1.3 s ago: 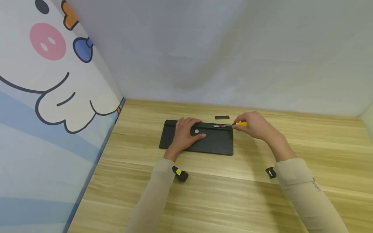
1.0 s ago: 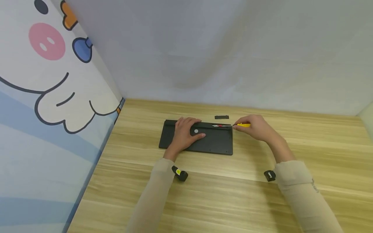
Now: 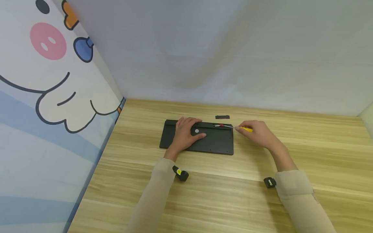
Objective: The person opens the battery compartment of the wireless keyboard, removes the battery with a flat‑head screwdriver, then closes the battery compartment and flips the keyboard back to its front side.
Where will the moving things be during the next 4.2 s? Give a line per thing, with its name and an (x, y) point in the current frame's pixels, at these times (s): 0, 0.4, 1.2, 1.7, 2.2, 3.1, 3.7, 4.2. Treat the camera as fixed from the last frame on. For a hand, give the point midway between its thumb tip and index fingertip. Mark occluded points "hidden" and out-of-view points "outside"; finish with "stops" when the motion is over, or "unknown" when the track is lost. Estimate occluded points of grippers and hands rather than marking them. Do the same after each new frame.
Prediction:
yellow-handled screwdriver: (240, 128) (245, 126) (273, 132) (286, 137) (285, 141) (275, 146) hidden hidden
right hand: (232, 128) (238, 127) (263, 130) (275, 136) (275, 138) (252, 123) (226, 125) (217, 127)

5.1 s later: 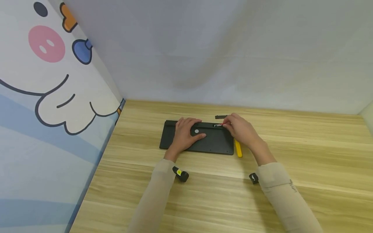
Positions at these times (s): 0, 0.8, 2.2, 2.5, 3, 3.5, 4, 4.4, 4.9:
small red and silver battery: hidden (238, 120) (249, 120) stops

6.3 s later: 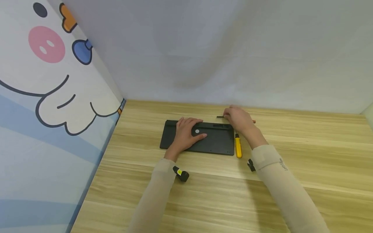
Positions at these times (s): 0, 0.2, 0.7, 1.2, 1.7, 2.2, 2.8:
black battery cover: (223, 116) (223, 116) (224, 116) (222, 120) (221, 124) stops
right hand: (220, 116) (220, 115) (221, 115) (219, 119) (218, 123) stops

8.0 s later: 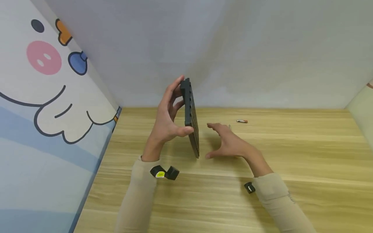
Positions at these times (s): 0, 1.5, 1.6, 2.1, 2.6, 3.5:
black wireless keyboard: (191, 122) (192, 124) (191, 124) (191, 126) (193, 130) (191, 139)
left hand: (185, 101) (161, 109) (160, 113) (156, 122) (157, 129) (160, 138)
right hand: (203, 138) (213, 136) (215, 136) (220, 133) (222, 132) (217, 138)

